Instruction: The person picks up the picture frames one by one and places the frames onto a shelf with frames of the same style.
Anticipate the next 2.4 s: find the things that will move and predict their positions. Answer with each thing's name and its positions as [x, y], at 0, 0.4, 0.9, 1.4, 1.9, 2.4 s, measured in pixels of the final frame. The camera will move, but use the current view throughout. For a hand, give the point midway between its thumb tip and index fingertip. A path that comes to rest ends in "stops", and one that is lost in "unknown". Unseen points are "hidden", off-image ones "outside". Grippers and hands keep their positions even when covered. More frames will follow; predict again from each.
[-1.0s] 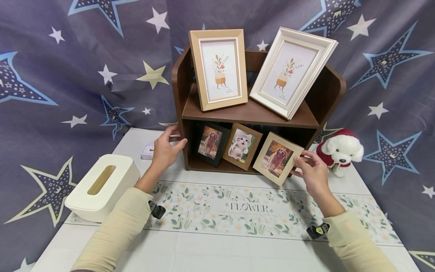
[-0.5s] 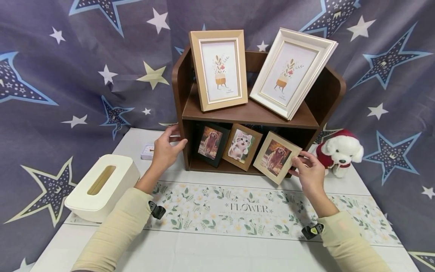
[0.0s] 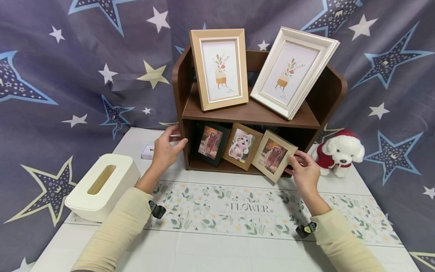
small beige picture frame with dog photo: [275, 156] [274, 155] [273, 153] [272, 151] [270, 149] [268, 148]
right hand: [286, 153] [286, 151] [286, 149] [285, 146] [282, 145] [280, 144]

